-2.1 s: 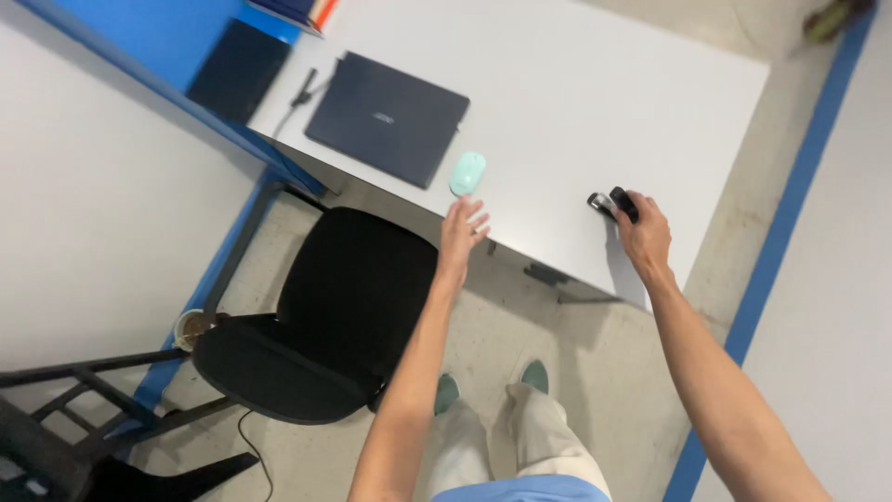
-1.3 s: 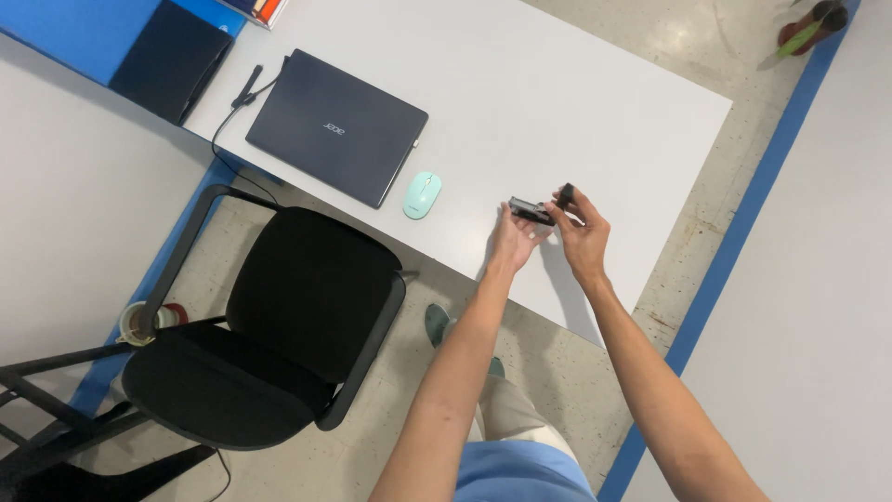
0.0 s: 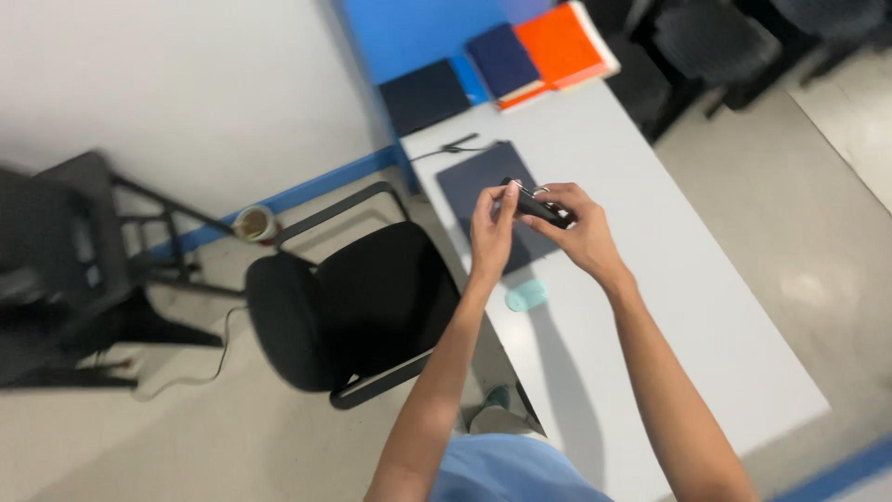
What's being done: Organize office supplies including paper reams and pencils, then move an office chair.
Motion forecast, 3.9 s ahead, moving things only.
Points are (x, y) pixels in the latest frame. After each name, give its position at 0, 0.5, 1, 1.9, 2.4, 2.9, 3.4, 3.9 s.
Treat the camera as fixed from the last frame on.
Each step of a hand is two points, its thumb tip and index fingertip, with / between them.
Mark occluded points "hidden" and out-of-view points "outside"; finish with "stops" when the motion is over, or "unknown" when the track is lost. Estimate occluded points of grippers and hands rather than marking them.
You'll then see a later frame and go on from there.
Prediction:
black stapler: (538, 205) (128, 284) outside outside outside outside outside outside
left hand: (511, 189)/(518, 189) (62, 301)/(94, 278) outside outside outside outside outside outside
right hand: (529, 222)/(538, 200) (150, 299)/(127, 267) outside outside outside outside outside outside

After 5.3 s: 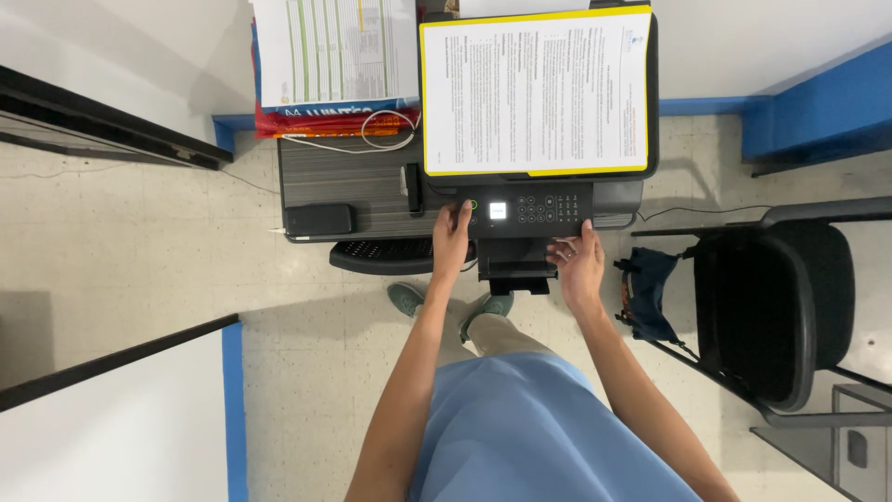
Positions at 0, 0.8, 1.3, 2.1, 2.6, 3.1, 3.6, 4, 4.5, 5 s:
printed sheet with green stripes: (336, 49) (336, 49) (336, 49) (336, 49) (336, 49) (336, 49) (336, 49) (335, 38) (320, 34) (300, 38)
blue Winter paper ream: (334, 107) (334, 107) (334, 107) (334, 107) (334, 107) (334, 107) (334, 107) (338, 104) (328, 97) (303, 104)
left hand: (469, 202)/(467, 212) (463, 213)/(467, 204) (428, 214)/(431, 208) (317, 203)/(326, 195) (284, 174)/(285, 169) (280, 99)/(296, 120) (272, 63)/(287, 85) (282, 52)/(284, 77) (265, 56)/(276, 81) (250, 58)/(268, 77)
right hand: (590, 225)/(571, 234) (585, 224)/(571, 231) (589, 227)/(577, 243) (403, 142)/(395, 159) (355, 138)/(356, 140) (382, 41)/(422, 24) (400, 54)/(439, 42) (399, 49)/(442, 54) (380, 12)/(431, 41) (360, 38)/(392, 43)

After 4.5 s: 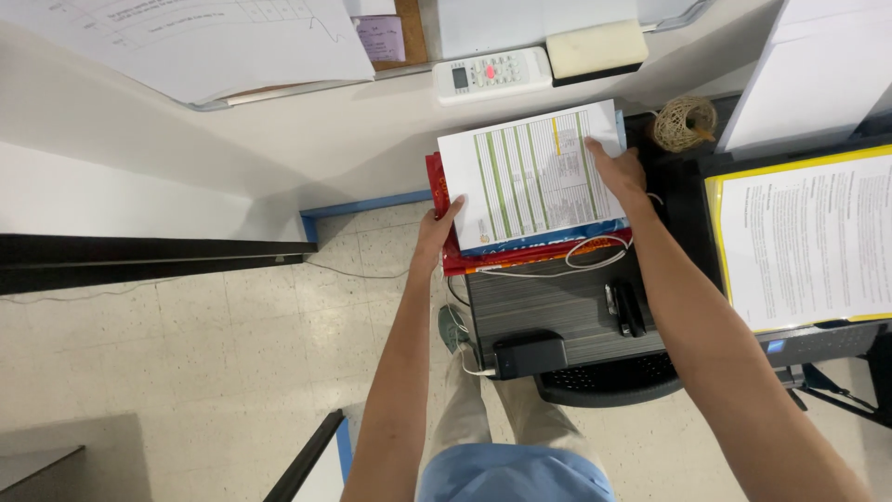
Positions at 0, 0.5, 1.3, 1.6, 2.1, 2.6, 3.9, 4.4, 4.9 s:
printed sheet with green stripes: (531, 176) (512, 184) (496, 201) (484, 203) (524, 180) (776, 163) (865, 257) (840, 246) (851, 258)
blue Winter paper ream: (541, 237) (516, 249) (483, 277) (489, 272) (434, 242) (491, 217) (505, 211) (531, 223) (531, 223)
left hand: (459, 199)/(449, 212) (449, 206)/(442, 210) (457, 236)/(439, 232) (443, 236)/(430, 233) (437, 237)/(429, 237) (452, 241)/(437, 230) (461, 238)/(436, 232) (614, 226)/(586, 190) (755, 202)/(721, 205)
right hand: (587, 142)/(627, 156) (569, 172)/(585, 165) (553, 167)/(563, 177) (544, 180)/(552, 175) (602, 167)/(607, 157) outside (776, 282)/(760, 270) (753, 256)/(736, 240) (780, 298)/(753, 283)

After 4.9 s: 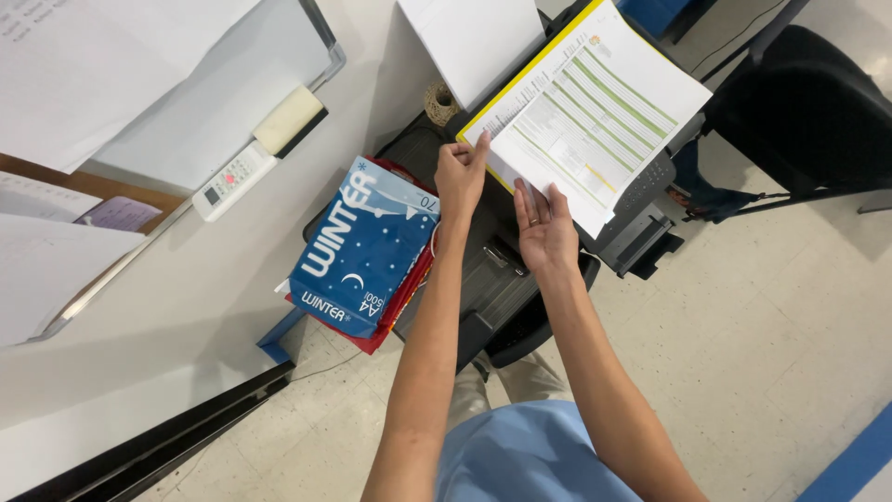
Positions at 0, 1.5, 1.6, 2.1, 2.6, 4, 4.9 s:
blue Winter paper ream: (364, 247) (364, 247) (364, 247) (371, 243) (365, 248) (356, 189) (381, 152)
red Hard Copy paper ream: hidden hidden hidden hidden hidden (338, 243) (361, 215)
red Hard Copy paper ream: hidden hidden hidden hidden hidden (361, 235) (389, 203)
red Hard Copy paper ream: hidden hidden hidden hidden hidden (387, 225) (404, 184)
left hand: (488, 135)/(479, 148) (464, 158)/(462, 171) (426, 194)/(422, 199) (346, 292)/(348, 293) (345, 292)/(343, 288) (374, 233)/(347, 235) (379, 221)/(375, 205)
right hand: (552, 187)/(541, 186) (593, 203)/(589, 215) (594, 196)/(592, 223) (397, 189)/(429, 173) (386, 175)/(423, 177) (384, 207)/(383, 196) (398, 201)/(391, 168)

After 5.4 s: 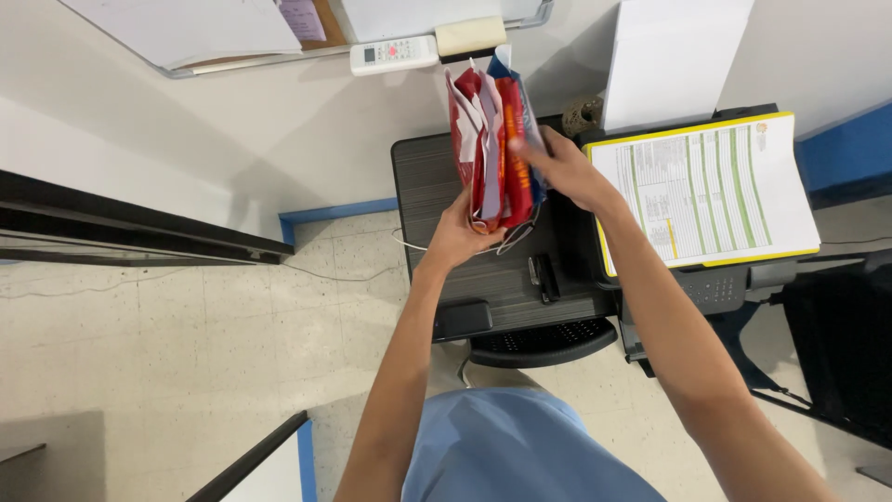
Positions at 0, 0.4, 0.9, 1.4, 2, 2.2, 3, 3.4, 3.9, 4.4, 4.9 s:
blue Winter paper ream: (523, 125) (534, 130) (528, 131) (524, 135) (535, 114) (543, 115) (553, 114) (543, 114) (536, 58) (541, 53) (544, 50)
red Hard Copy paper ream: (464, 139) (469, 140) (456, 153) (456, 152) (470, 167) (464, 169) (487, 158) (479, 154) (433, 161) (406, 227) (420, 242)
red Hard Copy paper ream: (488, 151) (488, 147) (469, 153) (471, 152) (504, 162) (512, 161) (524, 147) (517, 150) (513, 154) (517, 154) (521, 151)
red Hard Copy paper ream: (514, 151) (511, 141) (488, 149) (492, 146) (524, 142) (536, 140) (542, 134) (538, 139) (556, 129) (568, 121) (572, 124)
left hand: (505, 232)/(482, 174) (501, 226)/(486, 185) (478, 226)/(472, 213) (499, 229)/(472, 189) (486, 224)/(484, 209) (472, 217)/(473, 209) (538, 235)/(499, 182) (511, 232)/(491, 190) (426, 203)/(428, 200) (372, 230)/(371, 214) (391, 244)/(395, 229)
right hand: (515, 144)/(521, 141) (529, 171)/(530, 135) (520, 173)/(539, 141) (521, 173)/(541, 143) (528, 160)/(542, 143) (531, 165)/(544, 146) (559, 141)/(549, 136) (524, 245)/(553, 151) (518, 213)/(579, 153) (524, 202)/(567, 171) (524, 201)/(572, 170)

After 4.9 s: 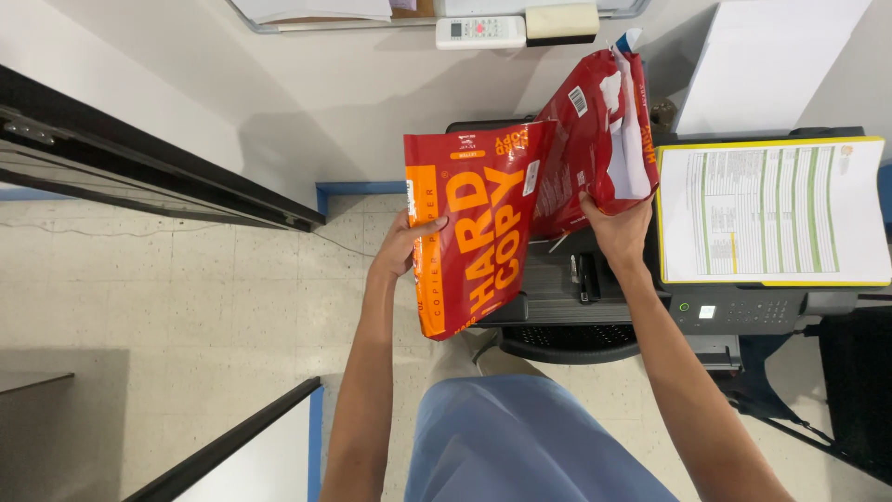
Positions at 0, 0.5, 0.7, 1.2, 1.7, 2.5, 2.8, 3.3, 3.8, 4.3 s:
blue Winter paper ream: (629, 43) (629, 43) (629, 43) (673, 117) (665, 115) (579, 135) (532, 145) (513, 158) (514, 160) (614, 123)
red Hard Copy paper ream: (474, 223) (458, 229) (453, 228) (481, 263) (485, 274) (488, 283) stops
red Hard Copy paper ream: (585, 145) (576, 148) (578, 149) (580, 146) (578, 147) (534, 148) (489, 162) (455, 176) (454, 191) (447, 202)
red Hard Copy paper ream: (644, 123) (645, 120) (646, 121) (656, 124) (651, 124) (564, 148) (514, 160) (480, 163) (478, 166) (557, 169)
left hand: (444, 222)/(447, 208) (443, 226)/(446, 220) (435, 227)/(438, 215) (453, 280)/(446, 271) (459, 299)/(454, 291) (567, 149)/(526, 132) (498, 172)/(490, 159) (466, 194)/(464, 177) (450, 176)/(456, 179) (407, 202)/(413, 200)
right hand: (580, 196)/(635, 170) (582, 195)/(635, 169) (581, 196)/(635, 172) (576, 191)/(655, 176) (581, 181)/(628, 172) (538, 233)/(573, 184) (537, 237)/(546, 184) (505, 223)/(520, 175) (510, 216)/(526, 178) (587, 206)/(603, 187)

